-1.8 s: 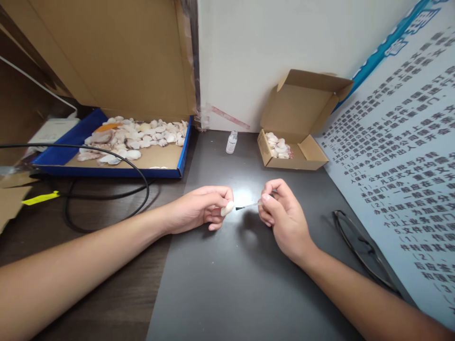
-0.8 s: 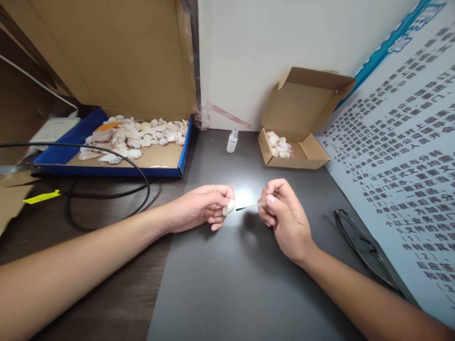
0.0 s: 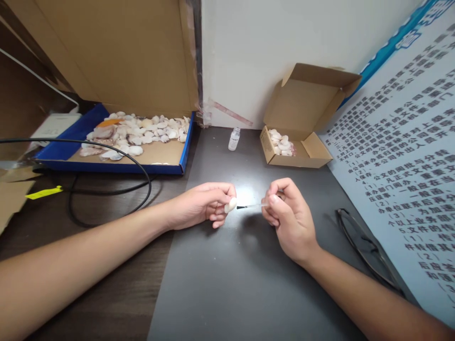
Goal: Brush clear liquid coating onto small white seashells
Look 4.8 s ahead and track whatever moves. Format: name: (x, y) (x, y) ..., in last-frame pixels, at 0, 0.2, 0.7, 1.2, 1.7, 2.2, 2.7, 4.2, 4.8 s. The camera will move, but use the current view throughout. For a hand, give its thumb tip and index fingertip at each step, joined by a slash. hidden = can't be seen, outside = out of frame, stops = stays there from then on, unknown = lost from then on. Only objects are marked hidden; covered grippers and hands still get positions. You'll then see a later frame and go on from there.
right hand: (267, 194)/(271, 199) (260, 195)/(265, 198) (265, 192)/(268, 196) (259, 193)/(265, 197) (265, 193)/(269, 200) (258, 197)/(267, 200) (259, 196)/(269, 203) (255, 195)/(262, 200) (262, 191)/(269, 199)

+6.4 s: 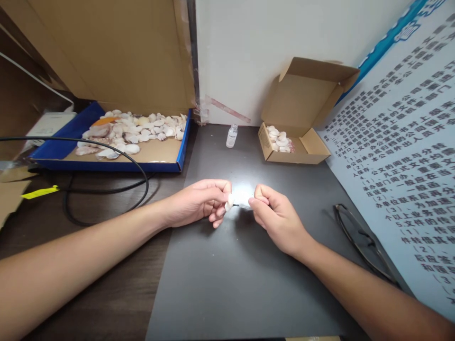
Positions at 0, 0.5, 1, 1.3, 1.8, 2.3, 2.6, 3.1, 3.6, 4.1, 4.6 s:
thin brush with black cap handle: (250, 207) (250, 212) (250, 212) (252, 209) (252, 211) (254, 210) (249, 220) (251, 217) (251, 218) (253, 213) (254, 211)
right hand: (247, 201)/(267, 211) (247, 199)/(265, 216) (246, 203)/(266, 219) (252, 200)/(270, 217) (254, 202)/(272, 219) (256, 200)/(275, 219) (246, 208)/(267, 225) (249, 206)/(272, 222) (251, 207)/(272, 224) (254, 202)/(272, 220) (254, 200)/(272, 218)

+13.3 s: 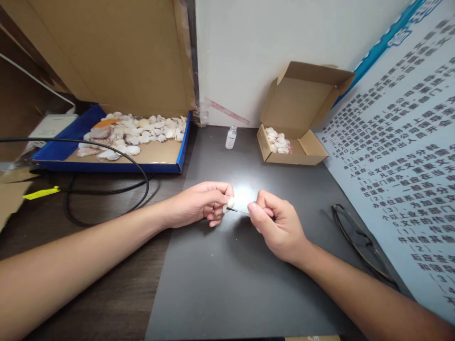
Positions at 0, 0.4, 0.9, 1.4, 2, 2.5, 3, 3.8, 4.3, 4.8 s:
thin brush with black cap handle: (250, 214) (249, 213) (248, 213) (252, 208) (251, 211) (252, 210) (252, 205) stops
right hand: (249, 206)/(271, 221) (249, 205)/(271, 221) (246, 205)/(269, 220) (252, 199)/(275, 214) (249, 199)/(269, 217) (249, 198)/(269, 215) (255, 188)/(265, 208) (251, 195)/(267, 197) stops

